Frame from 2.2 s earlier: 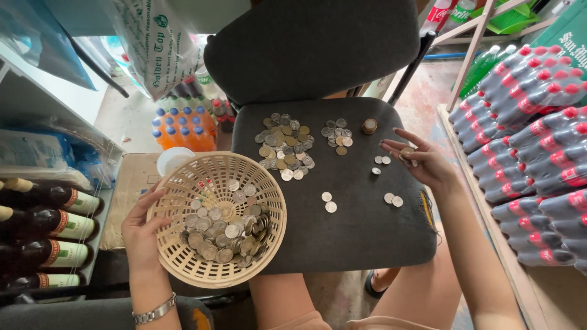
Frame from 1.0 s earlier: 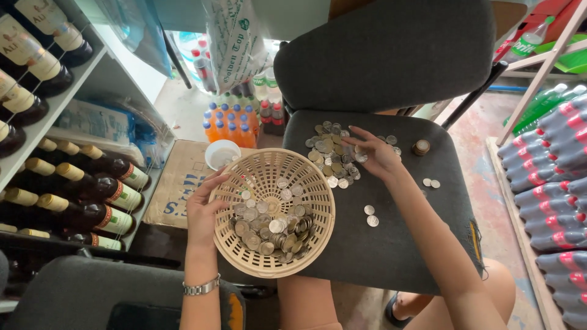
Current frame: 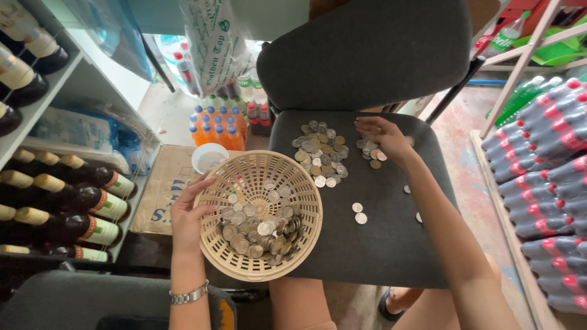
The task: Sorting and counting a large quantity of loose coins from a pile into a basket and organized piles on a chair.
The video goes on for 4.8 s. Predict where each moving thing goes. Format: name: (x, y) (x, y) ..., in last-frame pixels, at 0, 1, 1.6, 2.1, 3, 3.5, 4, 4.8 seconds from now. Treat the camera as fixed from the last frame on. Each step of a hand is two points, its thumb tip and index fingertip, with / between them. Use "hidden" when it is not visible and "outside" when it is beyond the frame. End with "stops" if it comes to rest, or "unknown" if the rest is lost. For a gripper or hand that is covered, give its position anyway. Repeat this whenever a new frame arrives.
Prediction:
silver coin: (360, 218) (360, 218) (350, 195) (341, 176) hidden hidden hidden hidden
silver coin: (357, 207) (357, 207) (357, 207) (357, 207) (360, 226) (420, 217) hidden hidden
right hand: (371, 138)/(360, 117) (325, 145)/(342, 135) (349, 213)/(367, 203) (341, 170)/(346, 183) (353, 230)/(367, 232) (414, 221)/(430, 222) (382, 209)/(389, 180) (252, 260)/(260, 226)

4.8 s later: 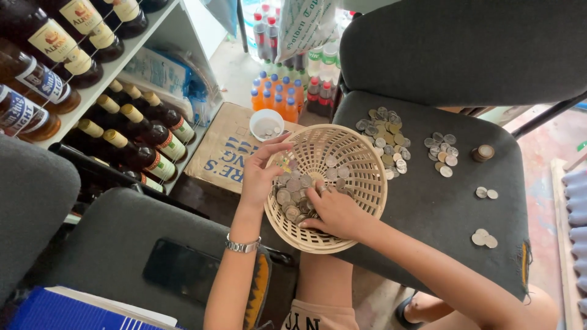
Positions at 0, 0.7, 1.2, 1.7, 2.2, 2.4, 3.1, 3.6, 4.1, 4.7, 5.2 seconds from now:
beige plastic basket: (324, 189) (327, 191) (316, 187) (313, 187) stops
handful of mixed coins: hidden (317, 206) (422, 210) (435, 213) stops
left hand: (281, 172)/(293, 143) (285, 176)/(294, 148) (278, 174)/(282, 145) (275, 173)/(277, 145) stops
right hand: (300, 227)/(312, 198) (310, 209)/(321, 206) (408, 202)/(416, 208) (452, 188)/(440, 185) (434, 218)/(444, 210) (434, 206)/(437, 196) (439, 221)/(447, 210) (400, 193)/(410, 184) (397, 199)/(399, 190) (396, 129)/(399, 125) (398, 203)/(408, 191)

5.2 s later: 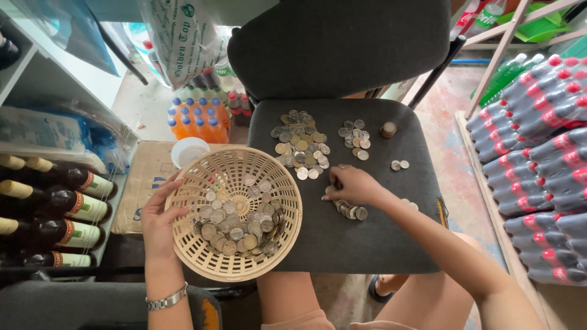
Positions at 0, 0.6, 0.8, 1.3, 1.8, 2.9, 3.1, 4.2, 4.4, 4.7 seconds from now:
small bunch of gold and silver coins: hidden hidden hidden hidden hidden (353, 171) (351, 169) (341, 158) (342, 160) (327, 156)
right hand: (325, 199)/(332, 184) (316, 137)/(318, 128) (334, 173)/(335, 166) (349, 202)/(351, 192) (363, 148)/(365, 141) (355, 168)/(350, 168) (354, 162)/(346, 168) (354, 131)/(326, 140) (346, 145)/(326, 141) (325, 149)/(322, 151)

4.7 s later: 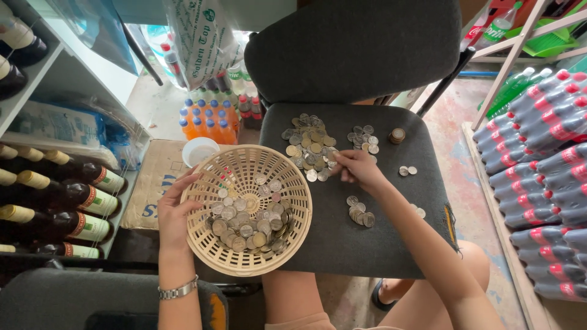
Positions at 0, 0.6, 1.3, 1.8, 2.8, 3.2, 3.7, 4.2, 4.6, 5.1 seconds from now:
small bunch of gold and silver coins: (336, 160) (342, 156) (340, 144) (379, 140) hidden hidden hidden hidden hidden hidden
right hand: (335, 153)/(331, 155) (364, 123)/(328, 134) (343, 136)/(335, 114) (389, 113)/(368, 114) (355, 130)/(332, 131) (357, 220)/(373, 205) (374, 209)/(375, 205) (310, 138)/(309, 137) (362, 195)/(370, 195) (375, 184)/(379, 182)

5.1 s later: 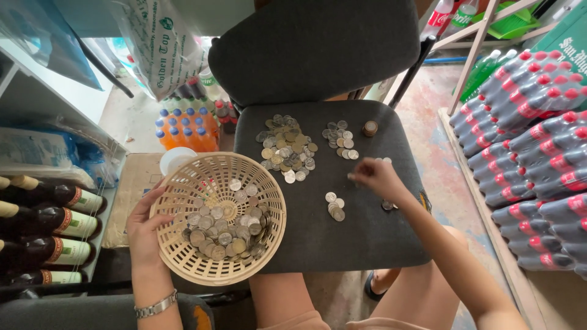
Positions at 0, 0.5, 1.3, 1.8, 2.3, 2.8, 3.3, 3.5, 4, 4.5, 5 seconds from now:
small bunch of silver coins: (337, 210) (337, 210) (334, 206) (323, 173) (309, 159) (304, 144) (313, 147) (309, 145) (299, 144) hidden hidden
right hand: (350, 178)/(355, 175) (369, 171)/(370, 168) (325, 215)/(330, 208) (325, 165)/(315, 166) (308, 155)/(301, 151) (307, 135)/(303, 134) (315, 135)/(298, 133) (307, 141)/(300, 123) (312, 116)/(292, 121) (335, 110)/(308, 115) (330, 209)/(342, 195)

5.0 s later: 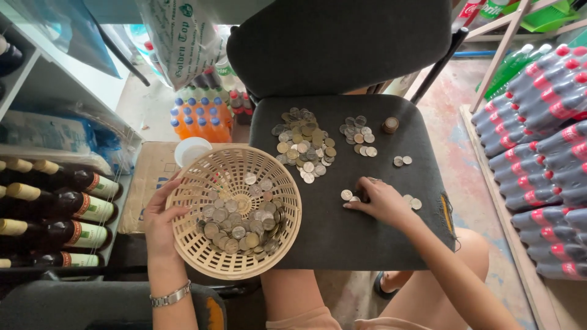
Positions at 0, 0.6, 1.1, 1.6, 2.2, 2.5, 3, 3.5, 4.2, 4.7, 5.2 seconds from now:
beige plastic basket: (236, 213) (236, 213) (237, 213) (237, 212) (237, 213) (240, 212) (250, 217) stops
fistful of coins: hidden hidden hidden hidden hidden hidden hidden hidden (246, 243) (249, 230) (349, 200)
left hand: (190, 210)/(181, 182) (190, 211)/(181, 182) (191, 212)/(182, 182) (192, 211)/(183, 182) (190, 209)/(181, 183) (198, 210)/(187, 178) (209, 215)/(207, 186) (208, 215)/(209, 188) (206, 215)/(211, 190) (207, 214)/(207, 188) (205, 213)/(199, 185)
right hand: (346, 207)/(358, 193) (341, 206)/(346, 199) (342, 217)/(343, 208) (338, 155)/(341, 149) (417, 164)/(420, 156) (267, 209)/(264, 201) (238, 264)/(256, 219) (223, 264)/(253, 239) (227, 253)/(260, 253) (239, 233)/(258, 242) (340, 197)/(356, 207)

